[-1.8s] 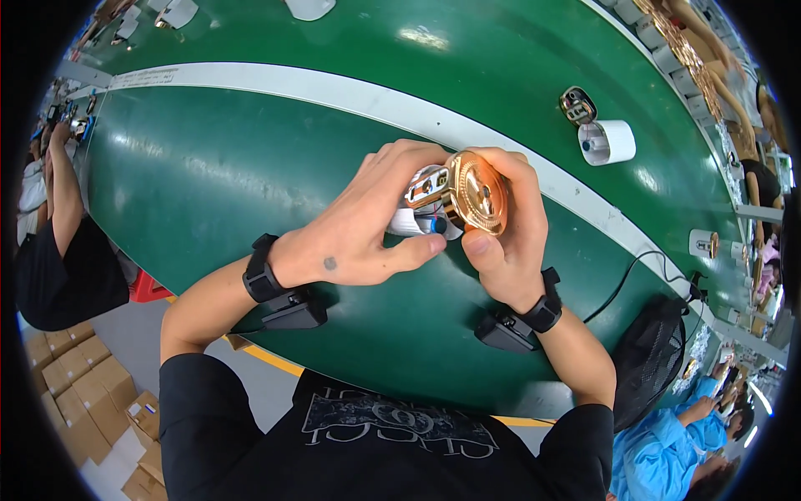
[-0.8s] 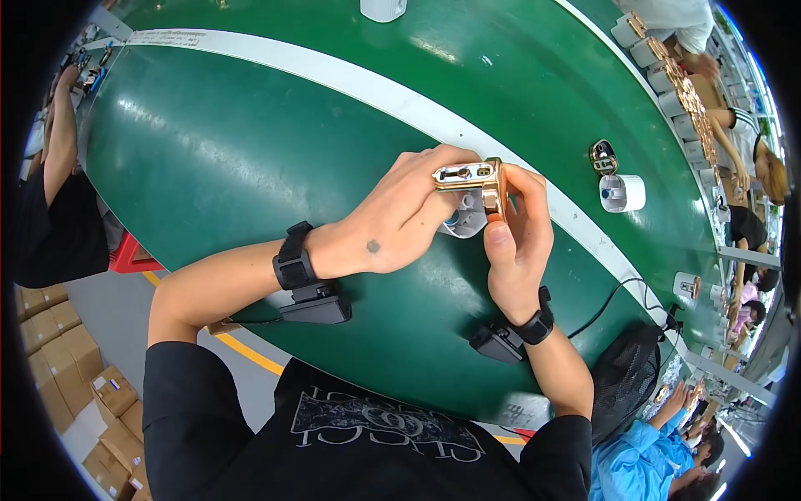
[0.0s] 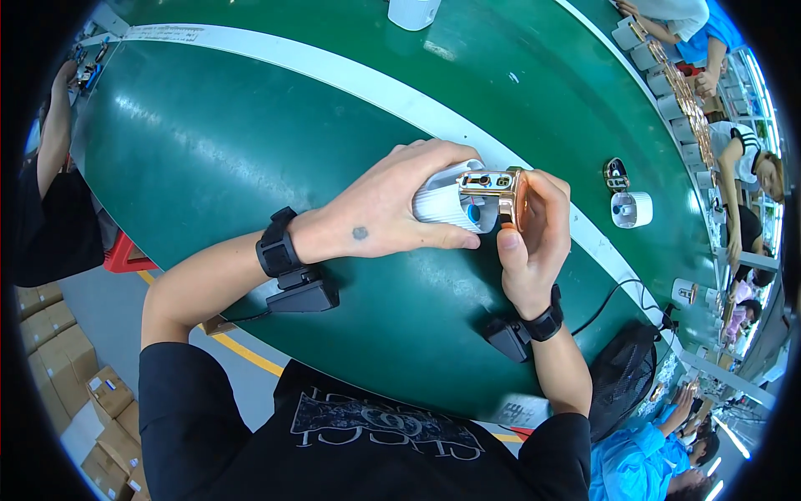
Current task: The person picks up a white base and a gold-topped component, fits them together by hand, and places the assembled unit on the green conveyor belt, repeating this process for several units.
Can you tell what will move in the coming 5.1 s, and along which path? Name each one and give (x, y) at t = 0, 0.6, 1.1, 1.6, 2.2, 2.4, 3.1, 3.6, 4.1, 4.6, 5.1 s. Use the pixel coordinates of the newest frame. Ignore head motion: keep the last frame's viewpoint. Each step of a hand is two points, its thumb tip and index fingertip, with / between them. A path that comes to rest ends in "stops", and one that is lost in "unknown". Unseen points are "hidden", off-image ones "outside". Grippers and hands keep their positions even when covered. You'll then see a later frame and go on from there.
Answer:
white ribbed base: (448, 204) (455, 202) (455, 199) (444, 197) (443, 216) (444, 214) (445, 218) (447, 215) (449, 212) (504, 198) (623, 200)
gold top component: (508, 197) (524, 185) (526, 184) (520, 182) (519, 215) (522, 212) (521, 219) (520, 206) (523, 203) (537, 152) (659, 183)
left hand: (465, 249)/(476, 165) (459, 250)/(471, 167) (456, 245)/(470, 167) (448, 241)/(464, 163) (447, 253)/(476, 174) (449, 251)/(477, 174) (449, 259)/(478, 178) unknown
right hand: (492, 232)/(524, 171) (487, 229)/(520, 171) (477, 227)/(515, 172) (480, 233)/(512, 165) (468, 258)/(514, 180) (470, 259)/(516, 181) (474, 264)/(521, 189) (472, 251)/(513, 178) (474, 247)/(511, 178) (415, 252)/(497, 138) (592, 146)/(570, 133)

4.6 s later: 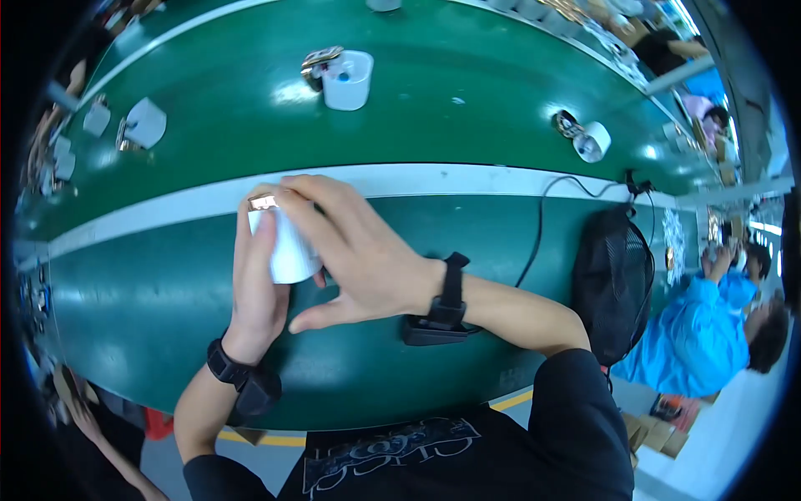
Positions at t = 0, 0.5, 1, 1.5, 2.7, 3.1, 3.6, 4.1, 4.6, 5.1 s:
white ribbed base: (288, 245) (398, 158) (207, 127) (194, 147) (185, 152) stops
gold top component: (263, 203) (411, 111) (178, 99) (170, 118) (157, 125) stops
white ribbed base: (592, 142) (592, 142) (598, 142) (603, 142) (426, 141) (466, 127) (420, 139) (292, 212) (241, 265) (264, 284)
gold top component: (567, 124) (567, 124) (574, 123) (581, 121) (434, 92) (490, 88) (459, 89) (327, 144) (263, 196) (307, 254)
white base with loose gold top: (342, 78) (342, 78) (342, 78) (342, 78) (379, 76) (419, 73) (185, 255) (95, 292) stops
left hand: (275, 223)/(290, 193) (326, 100)/(349, 104) (206, 109)/(188, 96) (230, 145)/(211, 116) (386, 101)/(339, 54) (451, 87)/(413, 49) (228, 249)/(167, 203) (160, 306)/(79, 283) (285, 320)/(231, 224) (303, 341)/(249, 253)
right hand: (294, 311)/(288, 183) (380, 114)/(369, 113) (562, 64)/(577, 43) (592, 138)/(611, 126) (461, 121)/(410, 118) (513, 115)/(453, 100) (473, 121)/(404, 104) (297, 200)/(283, 175) (295, 246)/(280, 178) (318, 196)/(267, 223)

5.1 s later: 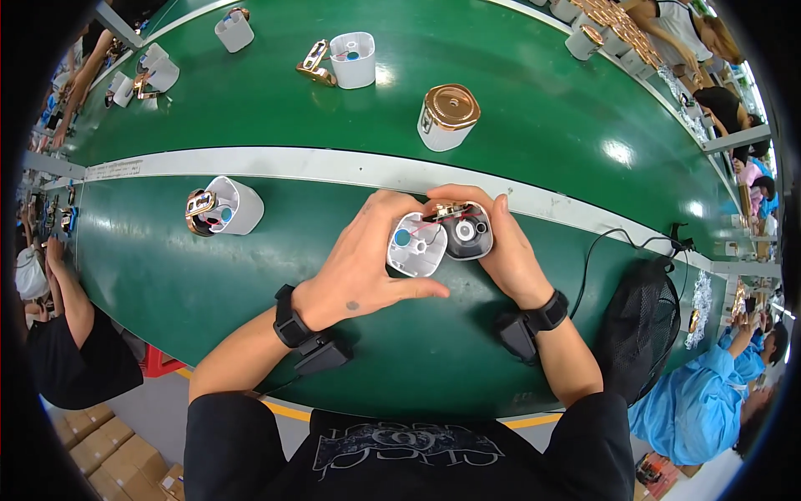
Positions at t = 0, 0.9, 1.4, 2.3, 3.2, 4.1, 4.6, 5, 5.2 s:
white ribbed base: (417, 244) (421, 254) (418, 256) (424, 253) (426, 260) (425, 252) (422, 251) (423, 248) (425, 244)
gold top component: (464, 229) (470, 215) (469, 222) (465, 215) (462, 228) (462, 219) (461, 221) (444, 210) (444, 209)
left hand: (441, 297)/(424, 215) (432, 279)/(418, 217) (427, 274)/(418, 220) (423, 272)/(423, 209) (425, 271)/(429, 213) (422, 266)/(424, 204) (423, 264)/(423, 204) (429, 264)/(423, 201) (435, 264)/(422, 202)
right hand: (500, 191)/(432, 196) (474, 227)/(470, 193) (461, 227)/(467, 200) (477, 213)/(469, 196) (454, 242)/(462, 202) (446, 230)/(469, 196) (442, 225)/(463, 196) (446, 209)/(459, 189) (442, 200)/(463, 192)

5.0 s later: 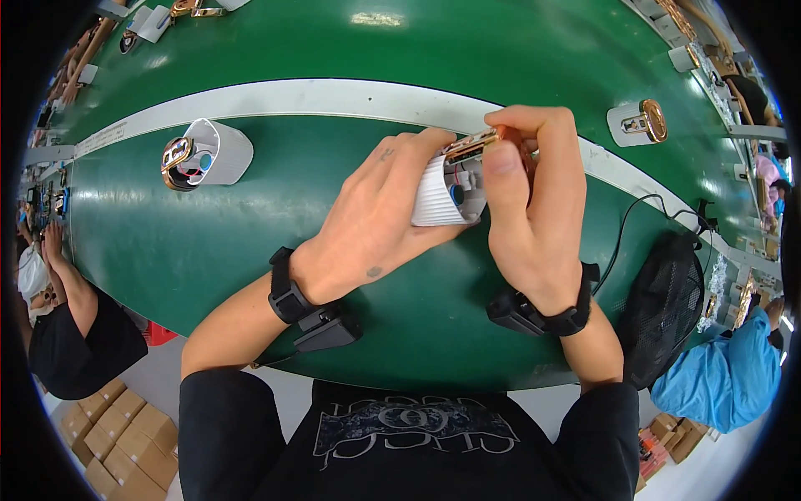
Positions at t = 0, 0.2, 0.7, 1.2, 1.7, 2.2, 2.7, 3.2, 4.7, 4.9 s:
white ribbed base: (448, 193) (450, 188) (446, 183) (451, 190) (457, 210) (462, 200) (454, 216) (459, 211) (447, 206) (449, 198)
gold top component: (482, 144) (481, 142) (464, 150) (507, 168) (494, 223) (481, 232) (486, 216) (494, 211) (478, 195) (475, 157)
left hand: (454, 212)/(451, 134) (461, 213)/(450, 135) (462, 210)/(449, 132) (469, 220)/(461, 131) (459, 228)/(479, 159) (458, 228)/(475, 169) (457, 228)/(477, 163) (458, 224)/(481, 152) (461, 223)/(474, 140) (483, 214)/(472, 130)
right hand: (486, 142)/(499, 121) (483, 129)/(503, 125) (481, 130)/(498, 113) (490, 197)/(503, 124) (481, 277)/(491, 209) (468, 271)/(474, 241) (466, 246)/(486, 193) (476, 211)/(494, 180) (426, 217)/(454, 144) (418, 245)/(464, 109)

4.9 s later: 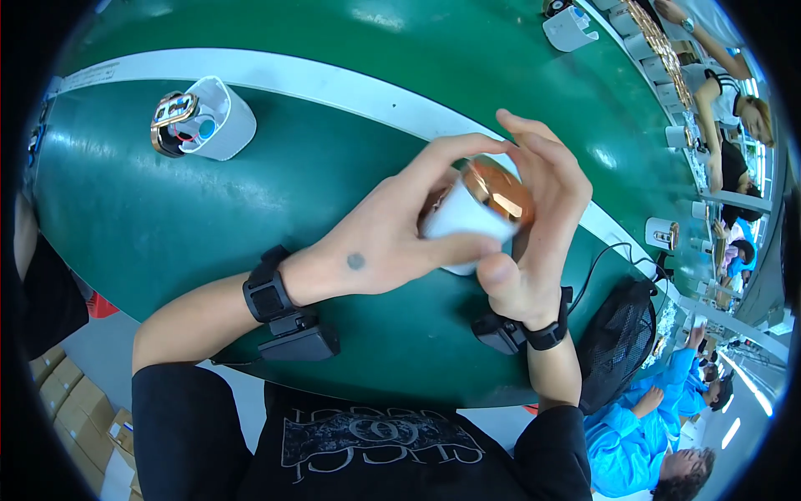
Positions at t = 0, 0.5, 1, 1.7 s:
white ribbed base: (461, 222) (484, 192) (481, 177) (486, 164)
gold top component: (498, 189) (467, 132) (488, 123) hidden
left hand: (492, 243)/(495, 162) (489, 166)/(458, 133) (506, 168)/(461, 130) (494, 183)/(475, 95)
right hand: (426, 263)/(502, 143) (537, 191)/(504, 128) (515, 153)/(497, 132) (498, 171)/(517, 103)

